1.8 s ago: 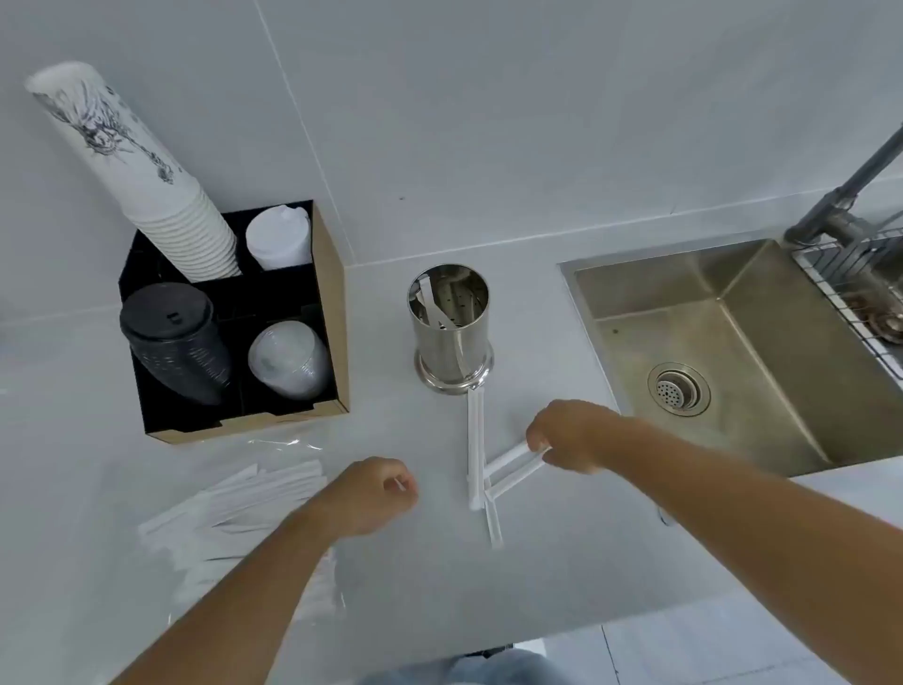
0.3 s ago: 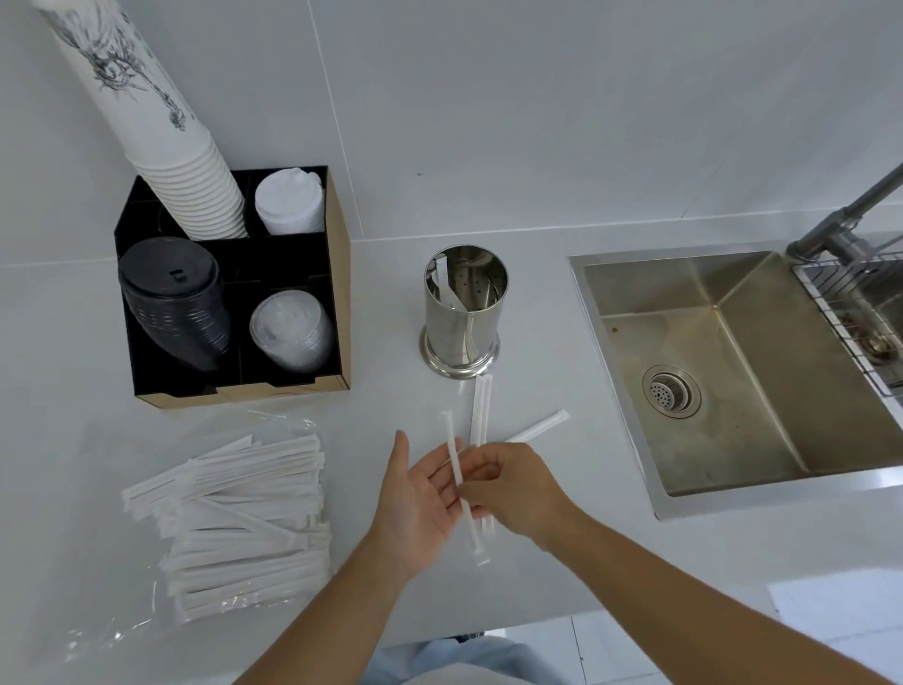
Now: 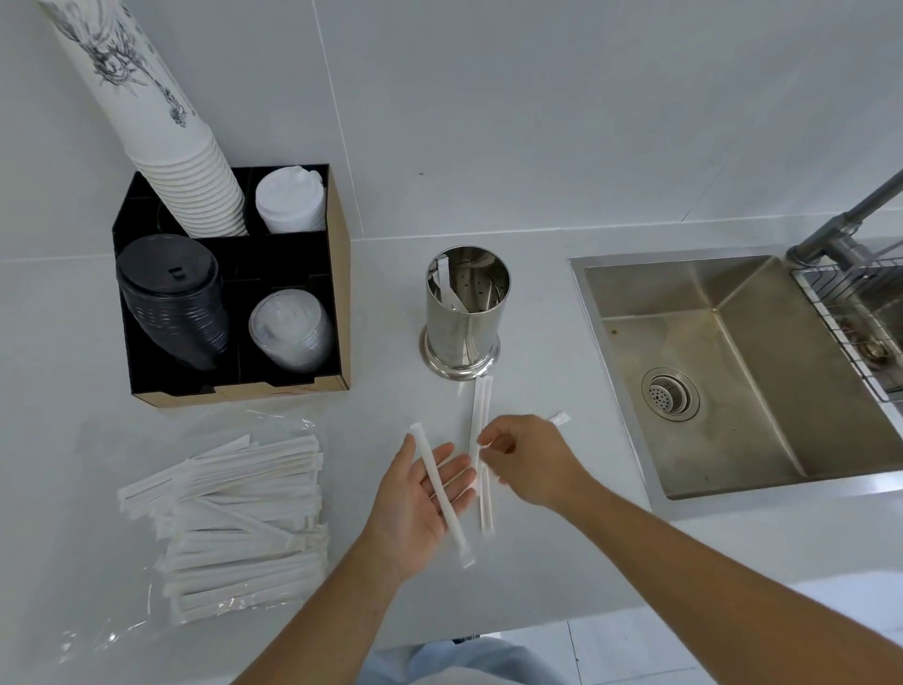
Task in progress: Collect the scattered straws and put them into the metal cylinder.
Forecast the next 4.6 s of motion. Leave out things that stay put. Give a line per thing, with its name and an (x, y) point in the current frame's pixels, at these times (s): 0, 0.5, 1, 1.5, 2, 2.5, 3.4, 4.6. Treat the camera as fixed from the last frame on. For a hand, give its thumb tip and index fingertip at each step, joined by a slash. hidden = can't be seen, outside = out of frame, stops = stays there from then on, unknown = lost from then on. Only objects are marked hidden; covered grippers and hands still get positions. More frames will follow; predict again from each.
white paper-wrapped straw: (442, 494) (425, 492) (408, 485) (414, 490) (396, 500) (368, 514) (382, 496) (385, 488)
white paper-wrapped straw: (555, 422) (518, 451) (519, 491) (457, 483) (384, 512) hidden hidden hidden
pair of white paper-wrapped straws: (480, 428) (480, 428) (480, 428) (480, 428) (480, 428) (465, 438) (462, 436) (394, 488)
left hand: (422, 438)/(457, 453) (427, 458)/(442, 452) (406, 452)/(422, 444) (390, 438)/(425, 447) (393, 462)/(407, 458) (357, 461)/(380, 461) (346, 436)/(393, 446) (342, 430)/(399, 435)
right hand: (489, 450)/(480, 450) (533, 441)/(532, 441) (532, 493)/(530, 493) (470, 489)/(473, 484) (480, 448)/(470, 447) (473, 426)/(459, 432) (420, 440)/(411, 441) (395, 475)/(389, 473)

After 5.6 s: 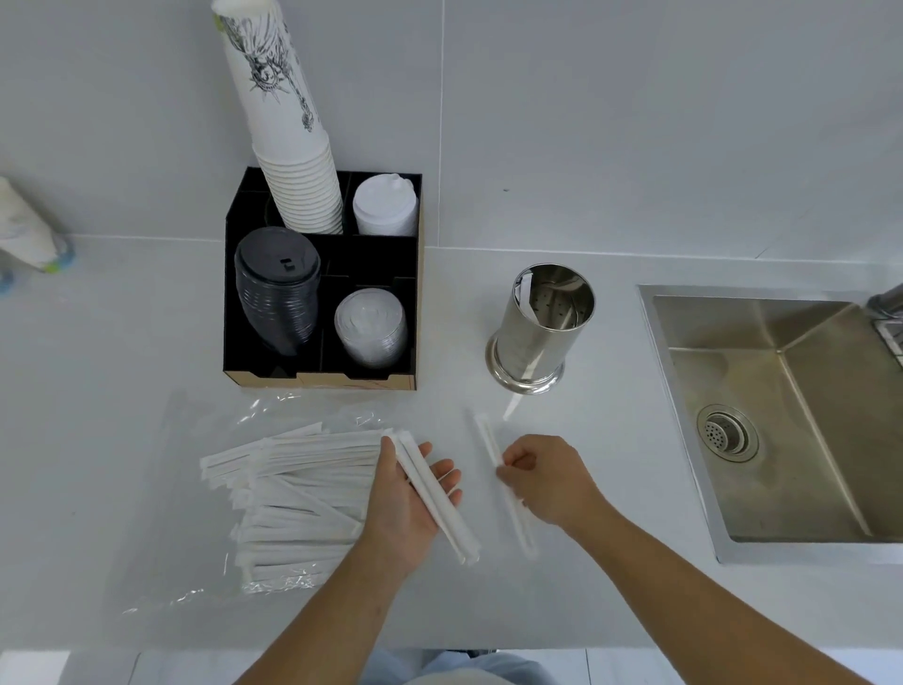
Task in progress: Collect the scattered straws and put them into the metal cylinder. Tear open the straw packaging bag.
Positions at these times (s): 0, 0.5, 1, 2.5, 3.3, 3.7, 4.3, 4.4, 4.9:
white paper-wrapped straw: (435, 497) (445, 467) (478, 407) (548, 242) hidden hidden hidden hidden hidden
left hand: (395, 433)/(438, 446) (412, 406)/(442, 419) (478, 355)/(485, 378) (561, 208)/(557, 212) (532, 283)/(534, 287) (505, 278)/(510, 281) (283, 399)/(294, 403) (233, 433)/(244, 434) (125, 472)/(124, 485)
right hand: (506, 472)/(508, 473) (493, 439)/(483, 430) (537, 404)/(489, 410) (547, 269)/(553, 287) (534, 313)/(523, 315) (559, 300)/(579, 316) (492, 357)/(473, 361) (458, 382)/(444, 387) (398, 434)/(395, 440)

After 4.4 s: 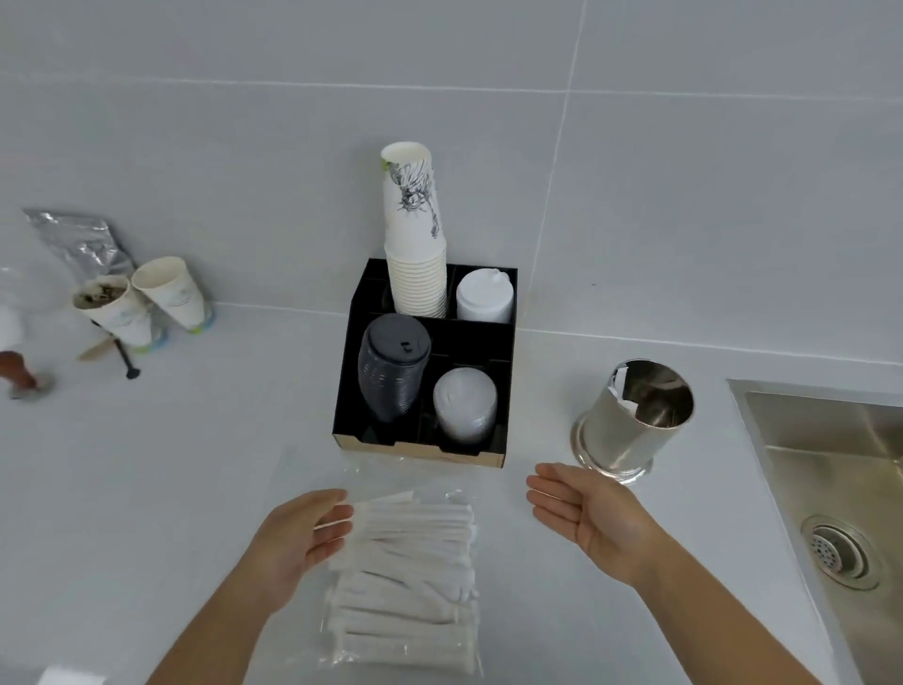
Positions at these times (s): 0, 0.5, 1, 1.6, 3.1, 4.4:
clear plastic bag of wrapped straws: (395, 579) (395, 579) (390, 583) (418, 603) (614, 643) (610, 644)
left hand: (338, 500)/(345, 502) (235, 525)/(234, 538) (255, 515)/(244, 544) (281, 538)/(277, 563) (469, 536)/(457, 524) (476, 503)/(467, 497)
right hand: (550, 471)/(533, 474) (483, 516)/(479, 521) (458, 537)/(458, 556) (508, 557)/(503, 580) (559, 606)/(566, 563) (476, 558)/(506, 522)

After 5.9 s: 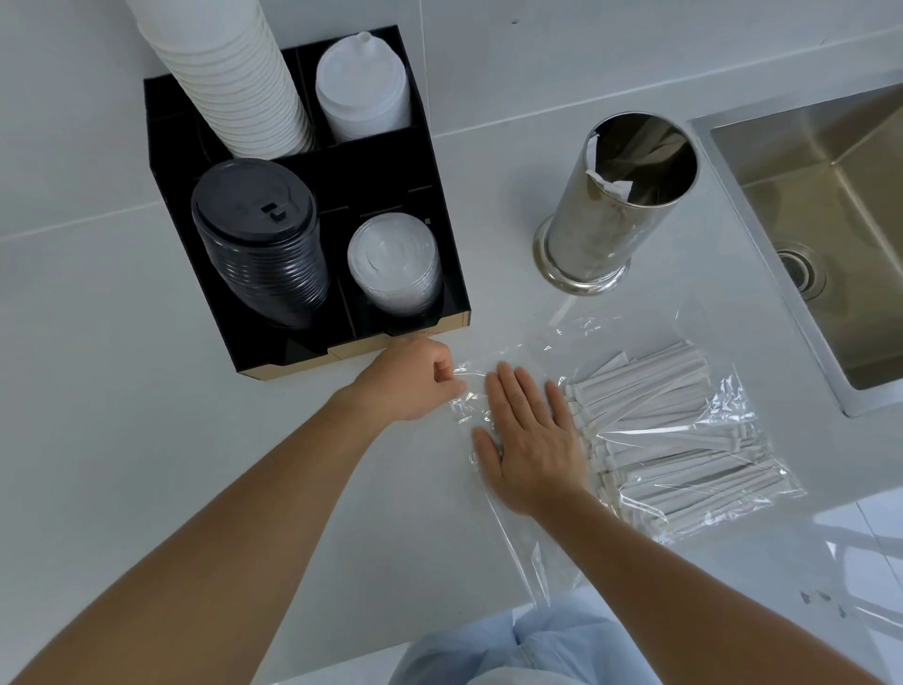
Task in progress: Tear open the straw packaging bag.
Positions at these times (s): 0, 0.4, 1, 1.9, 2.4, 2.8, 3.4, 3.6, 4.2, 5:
clear plastic bag of wrapped straws: (631, 445) (632, 443) (637, 445) (635, 452) (630, 457) (629, 453) (625, 447) (631, 446) (642, 437) (662, 455)
left hand: (463, 385)/(445, 386) (449, 387)/(449, 392) (457, 402)/(459, 413) (482, 448)/(492, 460) (489, 477)/(516, 458) (447, 490)/(450, 495) (448, 546)/(462, 533) (461, 570)/(467, 564) (610, 584)/(626, 607) (622, 577)/(638, 583)
right hand: (481, 427)/(496, 379) (483, 428)/(496, 374) (491, 435)/(504, 379) (523, 500)/(535, 443) (530, 523)/(541, 462) (574, 521)/(564, 463) (622, 455)/(606, 417) (626, 403)/(605, 365) (613, 336)/(584, 318) (617, 326)/(625, 336)

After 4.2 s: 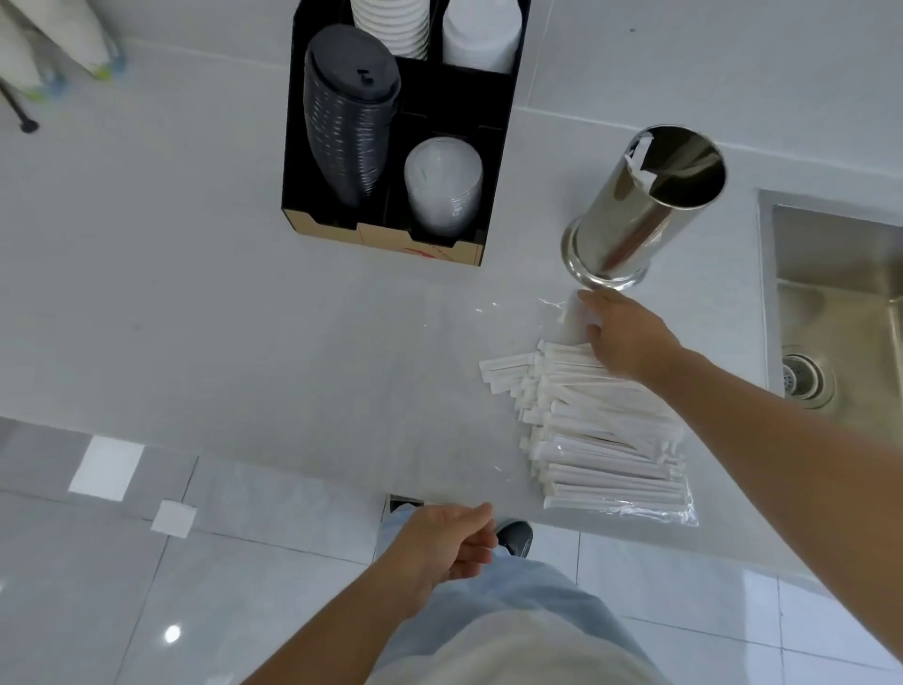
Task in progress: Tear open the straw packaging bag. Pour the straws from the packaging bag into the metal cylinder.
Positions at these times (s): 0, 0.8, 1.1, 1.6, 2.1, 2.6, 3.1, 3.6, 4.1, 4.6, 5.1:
clear plastic bag of wrapped straws: (581, 424) (584, 423) (586, 413) (590, 403) (565, 314) (607, 246) (590, 196) (589, 127) (606, 116) (760, 80) outside
left hand: (490, 507)/(494, 532) (503, 506)/(514, 517) (537, 502)/(544, 507) (560, 470)/(564, 477) (560, 379)/(552, 373) (604, 250)/(599, 235) (580, 223)/(576, 200) (541, 157)/(562, 138) (583, 99)/(600, 93) (669, 18)/(748, 16) (801, 110)/(875, 84)
right hand: (596, 326)/(580, 303) (597, 302)/(601, 314) (605, 291)/(613, 302) (609, 306)/(613, 317) (662, 232)/(658, 242) outside outside outside outside outside unknown

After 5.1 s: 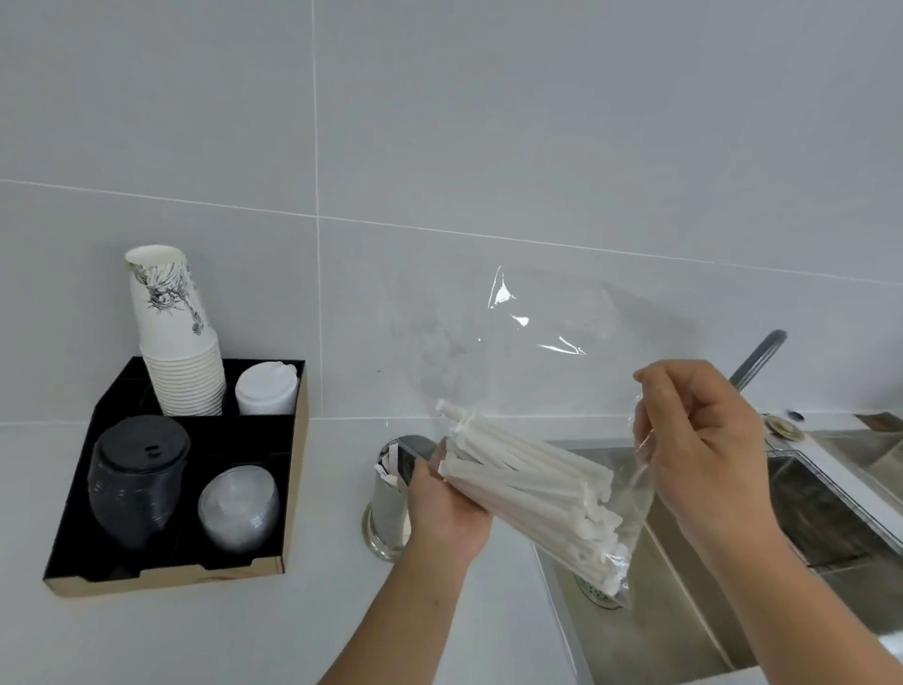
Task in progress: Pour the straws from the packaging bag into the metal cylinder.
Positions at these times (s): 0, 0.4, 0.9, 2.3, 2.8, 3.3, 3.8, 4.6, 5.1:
clear plastic bag of wrapped straws: (533, 466) (582, 484) (585, 475) (509, 438) (489, 415) (466, 405) (459, 404) (434, 402) (428, 399)
left hand: (449, 440)/(475, 425) (466, 476)/(483, 462) (462, 477)/(474, 470) (429, 465)/(465, 462) (437, 454)/(473, 457) (438, 445)/(458, 443) (428, 451)/(456, 434) (436, 456)/(448, 446) (443, 458)/(459, 455)
right hand: (648, 370)/(633, 385) (698, 371)/(679, 384) (685, 348)/(666, 365) (551, 292)/(550, 311) (506, 251)/(510, 272) (473, 258)/(475, 276) (471, 264)/(471, 280) (473, 383)/(456, 310) (478, 383)/(444, 325)

